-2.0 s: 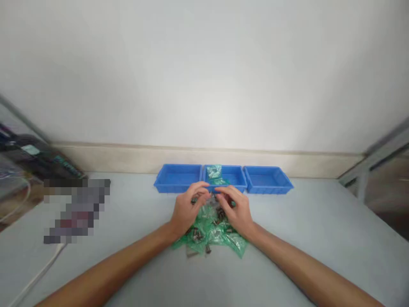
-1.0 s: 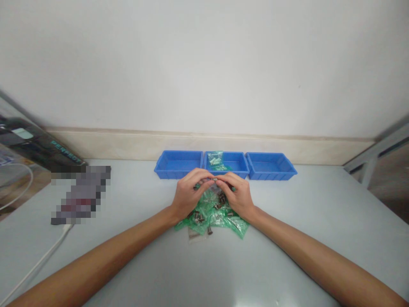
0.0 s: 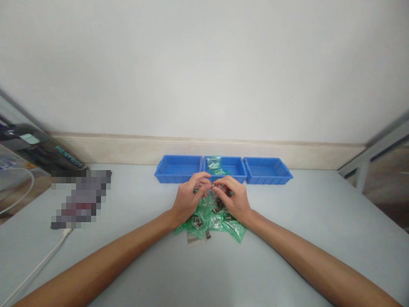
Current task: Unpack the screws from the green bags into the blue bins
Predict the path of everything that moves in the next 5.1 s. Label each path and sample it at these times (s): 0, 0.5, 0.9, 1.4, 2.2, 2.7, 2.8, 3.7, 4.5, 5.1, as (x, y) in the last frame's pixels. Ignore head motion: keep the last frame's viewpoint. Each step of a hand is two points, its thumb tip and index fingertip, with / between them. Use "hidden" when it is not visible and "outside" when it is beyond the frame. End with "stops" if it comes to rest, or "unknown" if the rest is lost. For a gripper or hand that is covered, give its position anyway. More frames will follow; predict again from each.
small dark metal screw: (212, 185) (215, 183) (216, 186) (213, 182) (214, 183) (216, 177) (217, 175) hidden hidden hidden
left hand: (209, 184)/(210, 177) (214, 186)/(214, 181) (212, 189)/(214, 184) (210, 183)/(210, 178) (211, 184)/(213, 182) (207, 181)/(211, 178) (208, 181)/(208, 177) stops
right hand: (214, 186)/(212, 187) (217, 183)/(216, 187) (220, 181)/(216, 187) (217, 185)/(211, 181) (218, 182)/(212, 185) (224, 179)/(216, 178) (223, 177)/(215, 176) (248, 155)/(250, 163) (234, 180)/(231, 184) (229, 192)/(227, 194)

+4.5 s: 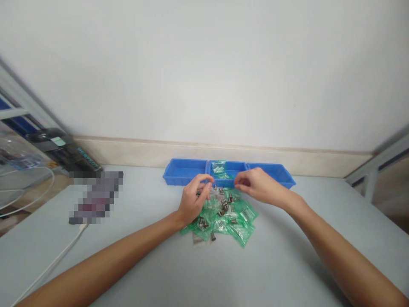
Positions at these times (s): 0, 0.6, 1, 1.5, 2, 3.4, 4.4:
left hand: (210, 183)/(212, 181) (210, 183)/(213, 181) (210, 184)/(213, 182) (216, 186)/(217, 183) (218, 189)/(219, 185) (215, 187)/(215, 184) (215, 185)/(214, 192)
right hand: (239, 184)/(236, 188) (233, 196)/(232, 198) (225, 186)/(223, 187) (222, 189)/(220, 187) (224, 188)/(221, 188) stops

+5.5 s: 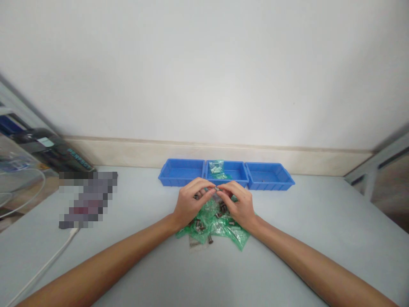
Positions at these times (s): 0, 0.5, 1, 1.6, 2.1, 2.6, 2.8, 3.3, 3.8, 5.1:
left hand: (214, 190)/(215, 188) (210, 189)/(211, 187) (211, 187)/(212, 184) (212, 189)/(209, 181) (212, 188)/(210, 183) (215, 191)/(215, 188) (212, 190)/(214, 184) (212, 189)/(211, 183) stops

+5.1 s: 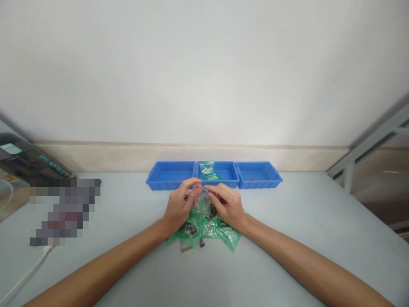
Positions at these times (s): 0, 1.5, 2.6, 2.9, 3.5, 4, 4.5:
small dark metal screw: (204, 190) (222, 169) (251, 172) stops
small dark metal screw: hidden hidden hidden hidden (212, 192) (211, 183) (208, 186)
right hand: (210, 194)/(203, 190) (222, 165)/(222, 171) (223, 201)/(217, 199) (223, 198)/(215, 198) (215, 193)/(210, 194) (214, 184)/(210, 186) (213, 187)/(210, 186)

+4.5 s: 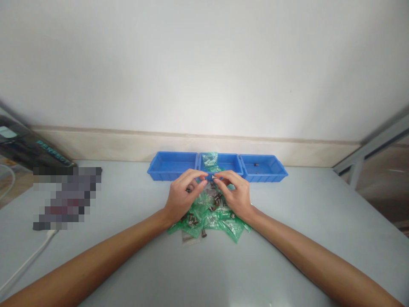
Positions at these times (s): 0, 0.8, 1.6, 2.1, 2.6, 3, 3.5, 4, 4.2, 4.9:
left hand: (206, 180)/(207, 177) (209, 183)/(209, 179) (208, 183)/(207, 181) (207, 182)/(207, 180) (205, 182)/(206, 179) (206, 182)/(208, 179) (206, 182)/(205, 185) (207, 182)/(205, 190) (206, 182)/(206, 184) (205, 182)/(207, 183)
right hand: (216, 178)/(213, 178) (214, 182)/(212, 183) (213, 183)/(211, 185) (214, 183)/(214, 187) (216, 181)/(213, 185) (216, 181)/(213, 185) (215, 183)/(211, 183) (211, 187)/(204, 185) (212, 184)/(207, 181) (211, 184)/(208, 182)

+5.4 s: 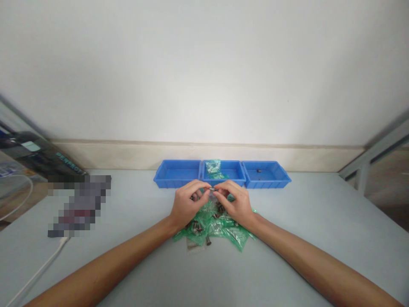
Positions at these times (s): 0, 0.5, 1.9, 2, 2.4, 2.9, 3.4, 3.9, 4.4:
left hand: (209, 189)/(211, 190) (209, 189)/(211, 190) (210, 189)/(212, 190) (210, 189)/(211, 190) (209, 188)/(210, 186) (207, 187)/(209, 182) (209, 188)/(210, 183) (211, 190)/(212, 185) (211, 191)/(212, 188)

